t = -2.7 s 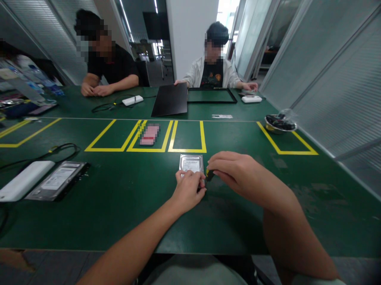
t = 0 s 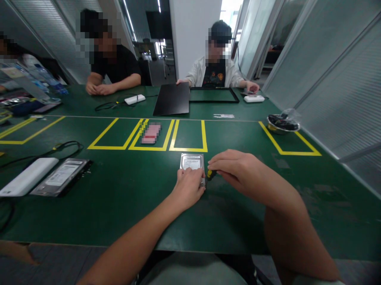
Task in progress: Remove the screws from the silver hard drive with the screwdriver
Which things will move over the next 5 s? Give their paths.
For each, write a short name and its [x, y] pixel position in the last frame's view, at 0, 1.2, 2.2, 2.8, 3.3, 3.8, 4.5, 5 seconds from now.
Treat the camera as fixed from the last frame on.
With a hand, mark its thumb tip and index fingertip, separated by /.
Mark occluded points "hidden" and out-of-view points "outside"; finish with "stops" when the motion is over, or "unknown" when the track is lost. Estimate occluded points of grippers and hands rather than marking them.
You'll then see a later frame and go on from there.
left hand: [203, 186]/[203, 181] [203, 187]/[201, 188] stops

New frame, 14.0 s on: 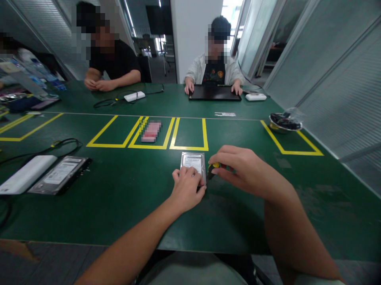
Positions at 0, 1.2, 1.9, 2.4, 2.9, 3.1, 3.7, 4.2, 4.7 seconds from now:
right hand: [218, 170]/[211, 169] [221, 170]/[212, 173] [221, 171]/[212, 174] [223, 172]/[209, 177] [221, 171]/[210, 174] [221, 172]/[208, 173] [218, 171]/[215, 171] [218, 172]/[215, 173] [220, 170]/[213, 175]

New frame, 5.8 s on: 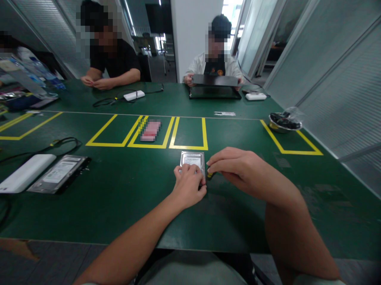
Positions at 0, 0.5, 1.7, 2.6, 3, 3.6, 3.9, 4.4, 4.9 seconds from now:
black and yellow screwdriver: [210, 173] [210, 172] [211, 171] [211, 171] [210, 170] [213, 169] [219, 161] [221, 146] [214, 153]
left hand: [204, 185]/[201, 185] [204, 185]/[202, 184] [204, 185]/[202, 185] [204, 185]/[202, 185] [205, 185]/[202, 185] [203, 186]/[202, 183] [203, 186]/[202, 181] [202, 188]/[199, 179] [207, 192]/[199, 176]
right hand: [221, 171]/[208, 177] [218, 170]/[210, 175] [220, 168]/[214, 172] [221, 170]/[208, 172] [216, 173]/[206, 170] [218, 170]/[211, 165] [224, 163]/[221, 158] [223, 147]/[225, 147] [216, 157]/[216, 156]

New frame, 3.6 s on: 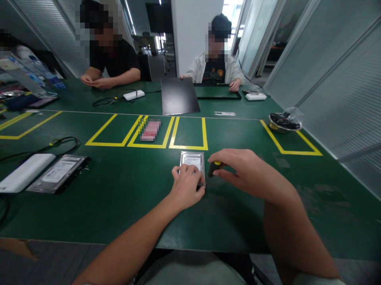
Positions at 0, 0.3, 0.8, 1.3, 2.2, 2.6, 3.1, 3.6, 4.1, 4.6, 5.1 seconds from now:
black and yellow screwdriver: [213, 169] [219, 161] [221, 146] [214, 153] stops
silver hard drive: [192, 167] [193, 167] [192, 168] [192, 168] [192, 168] [192, 168] [191, 168] [192, 171] [195, 173] stops
left hand: [203, 186]/[201, 183] [203, 186]/[201, 181] [202, 188]/[199, 179] [206, 192]/[199, 176] [185, 164]/[180, 160] [185, 164]/[175, 155] [175, 166]/[178, 145] [179, 169]/[180, 149] [182, 179]/[182, 152] [183, 181]/[183, 152] [184, 184]/[184, 153]
right hand: [218, 170]/[210, 166] [223, 163]/[220, 158] [223, 147]/[225, 147] [215, 157]/[216, 156] [214, 159]/[217, 156] [213, 158]/[217, 158] [198, 174]/[202, 161] [194, 174]/[201, 158] [188, 185]/[201, 157] [187, 193]/[198, 162] [187, 195]/[197, 161]

